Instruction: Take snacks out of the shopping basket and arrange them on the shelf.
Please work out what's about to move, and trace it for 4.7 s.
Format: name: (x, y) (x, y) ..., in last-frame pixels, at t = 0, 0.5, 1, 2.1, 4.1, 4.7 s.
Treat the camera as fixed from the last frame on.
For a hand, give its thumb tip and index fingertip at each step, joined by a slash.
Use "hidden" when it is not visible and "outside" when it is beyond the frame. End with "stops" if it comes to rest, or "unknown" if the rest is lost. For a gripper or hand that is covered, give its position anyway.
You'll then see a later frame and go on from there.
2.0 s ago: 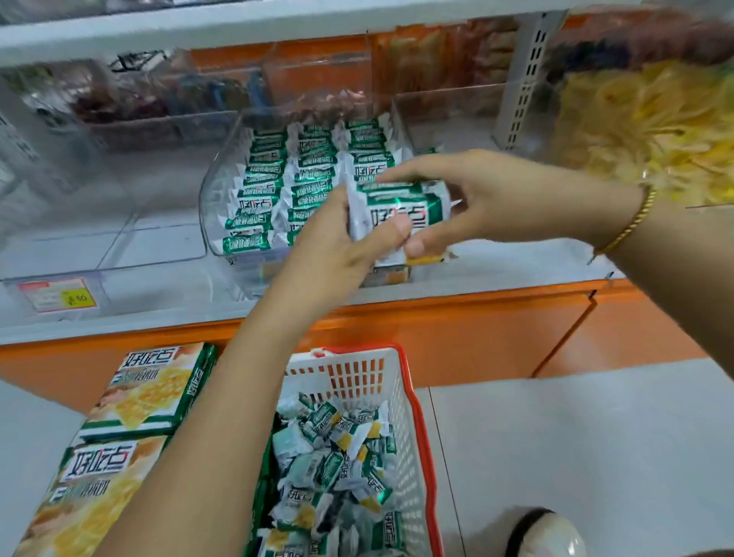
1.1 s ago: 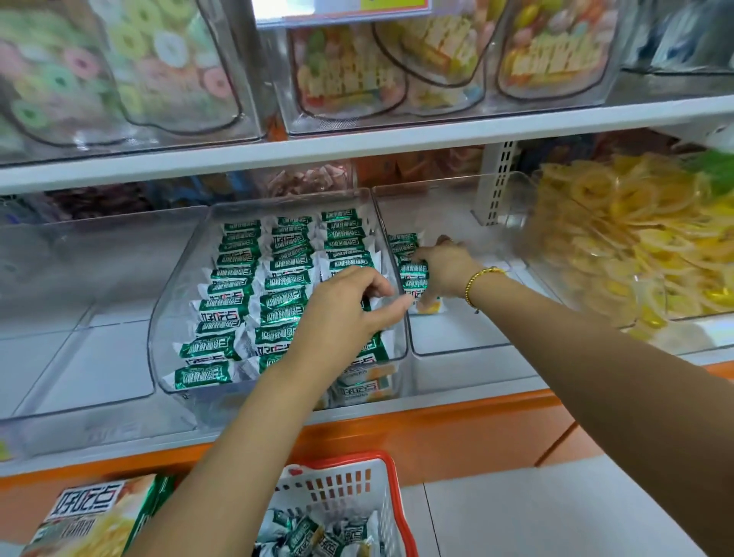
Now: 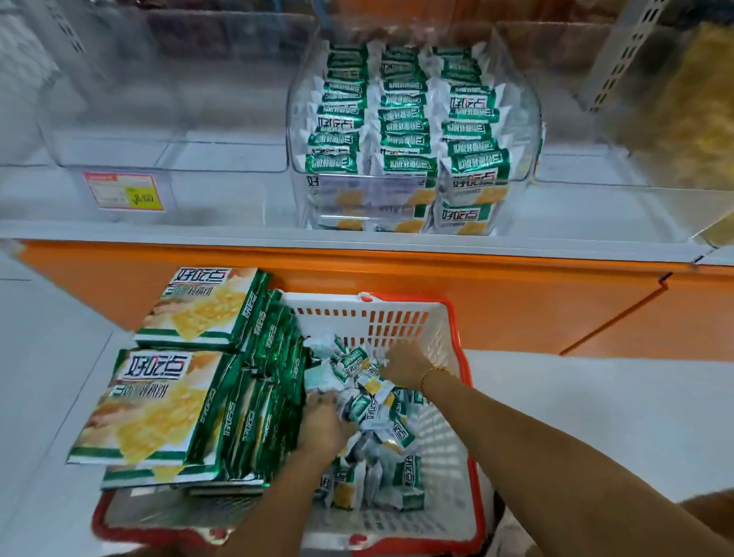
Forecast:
bunch of green-white biscuit packets: hidden (369, 384) (375, 347) (675, 100) (535, 182) (535, 182)
left hand: (356, 420)/(333, 396) (342, 414)/(328, 393) (344, 343)/(346, 344) (703, 138)/(654, 82) (366, 446)/(355, 420) (348, 436)/(339, 435)
right hand: (381, 366)/(396, 377) (367, 399)/(386, 389) (392, 347)/(385, 325) (669, 145)/(651, 100) (376, 403)/(391, 392) (359, 405)/(381, 408)

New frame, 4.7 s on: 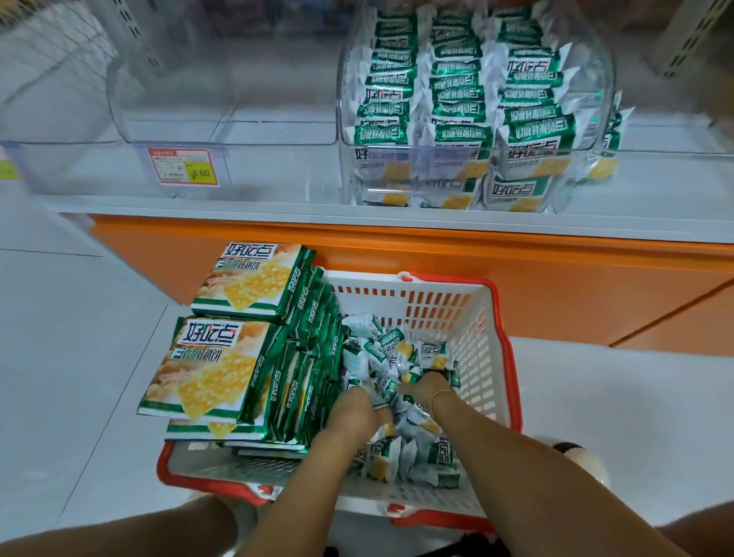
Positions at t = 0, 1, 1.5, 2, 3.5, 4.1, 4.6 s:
bunch of green-white biscuit packets: (388, 396) (491, 231) (655, 119) (609, 179) (615, 186) stops
bunch of green-white biscuit packets: hidden hidden hidden hidden (403, 356) (436, 292) (518, 197)
left hand: (386, 412)/(377, 411) (537, 235)/(478, 219) (681, 138)/(664, 77) (611, 144)/(604, 141) (390, 383)/(367, 364) (416, 302)/(429, 275) (530, 175)/(467, 154)
right hand: (396, 384)/(418, 388) (526, 249)/(524, 223) (727, 141)/outside (708, 157)/(720, 146) (408, 354)/(419, 328) (457, 283)/(433, 277) (522, 204)/(484, 206)

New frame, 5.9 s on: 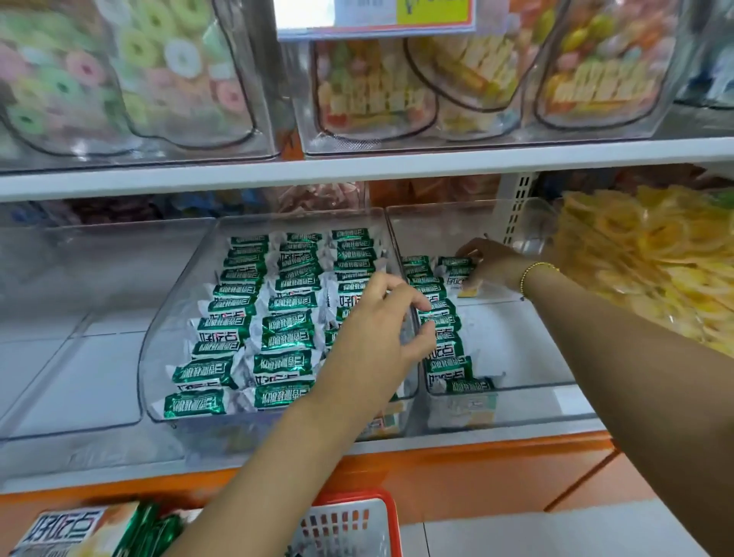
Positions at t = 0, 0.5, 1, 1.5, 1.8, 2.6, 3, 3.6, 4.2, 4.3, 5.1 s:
small green-white biscuit packet: hidden hidden hidden hidden hidden (433, 483) (577, 290) (471, 291) stops
small green-white biscuit packet: hidden hidden hidden hidden hidden outside (661, 307) (490, 300) (557, 335) (558, 363) (474, 380)
left hand: (435, 320)/(431, 308) (362, 439)/(336, 479) outside outside outside (445, 491)/(437, 485) (485, 349)/(497, 335) (452, 367)/(469, 372) (455, 387)/(443, 366) (458, 389)/(450, 361) (466, 344)/(475, 347)
right hand: (467, 289)/(459, 260) (467, 298)/(502, 307) outside outside outside outside/(474, 469) (607, 306)/(601, 299) (476, 307)/(470, 269) (527, 342)/(519, 318) (534, 375)/(518, 360) (465, 399)/(493, 388)

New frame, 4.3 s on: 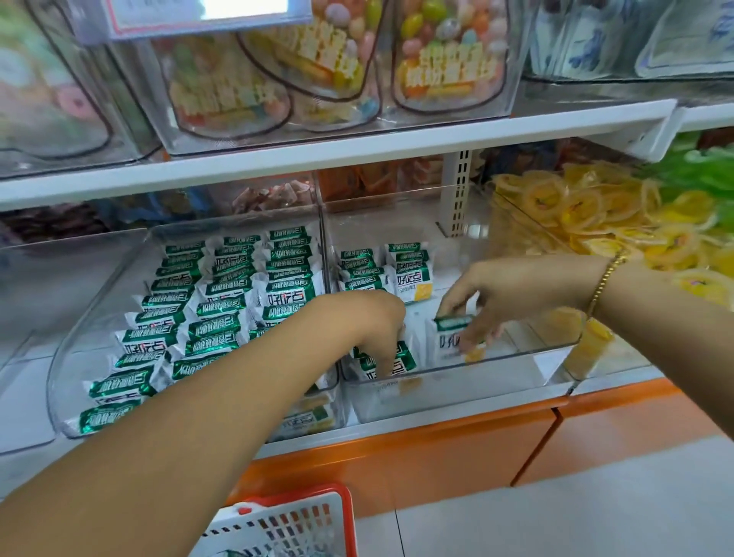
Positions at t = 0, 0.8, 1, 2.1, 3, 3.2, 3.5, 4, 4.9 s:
small green-white biscuit packet: (455, 339) (392, 363) (389, 362) (377, 357) stops
left hand: (391, 375)/(378, 348) (392, 330)/(405, 332) (378, 362)/(377, 290) (353, 372)/(343, 279) outside unknown
right hand: (452, 354)/(437, 341) (397, 384)/(424, 370) (400, 385)/(411, 370) (366, 320)/(372, 315) outside unknown

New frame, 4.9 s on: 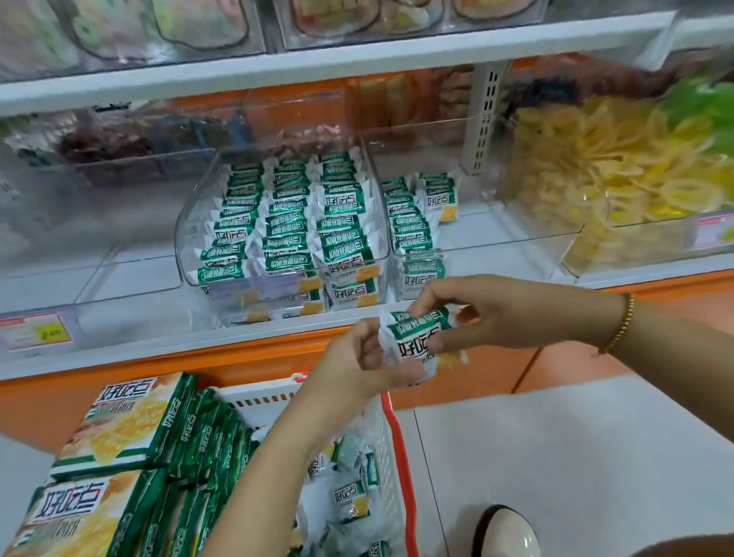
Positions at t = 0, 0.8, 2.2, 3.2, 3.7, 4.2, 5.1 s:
bunch of green-white biscuit packets: (415, 340) (454, 214) stops
bunch of green-white biscuit packets: hidden hidden hidden (319, 533) (307, 484) (343, 412) (476, 222)
left hand: (429, 373)/(411, 337) (487, 250)/(443, 249) (294, 445)/(295, 454) outside/(293, 540) (298, 507)/(278, 495) (305, 381)/(339, 393) (466, 253)/(446, 242)
right hand: (423, 349)/(409, 322) (458, 229)/(446, 195) (345, 421)/(354, 411) (357, 507)/(352, 485) (336, 474)/(342, 467) (339, 413)/(334, 383) (481, 235)/(475, 211)

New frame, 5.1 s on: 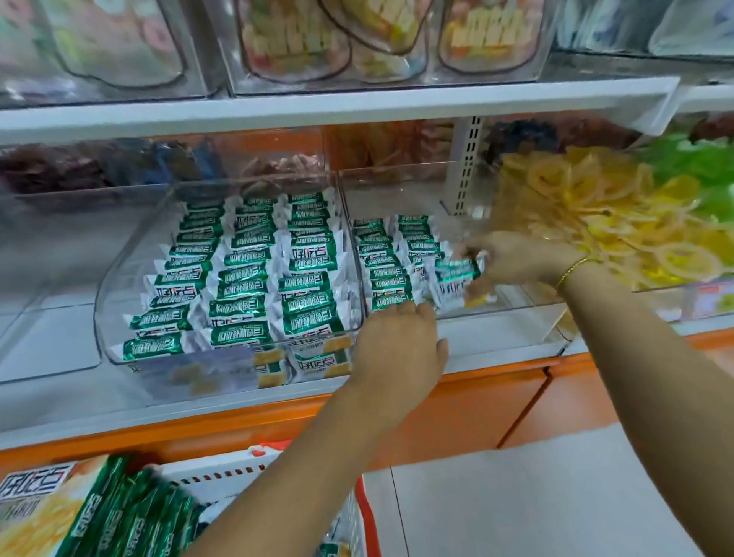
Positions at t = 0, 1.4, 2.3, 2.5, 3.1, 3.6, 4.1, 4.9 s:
bunch of green-white biscuit packets: (459, 283) (443, 292) stops
bunch of green-white biscuit packets: hidden hidden outside outside (367, 534) (465, 258) (480, 294) (466, 325)
left hand: (449, 324)/(425, 308) outside outside outside (365, 529)/(374, 500) (494, 287)/(451, 255) (486, 304)/(458, 290) (475, 338)/(460, 295)
right hand: (464, 295)/(457, 266) (307, 545)/(315, 526) outside outside/(298, 528) (380, 540)/(377, 499) (502, 320)/(502, 297) (494, 318)/(495, 298) (495, 295)/(509, 259)

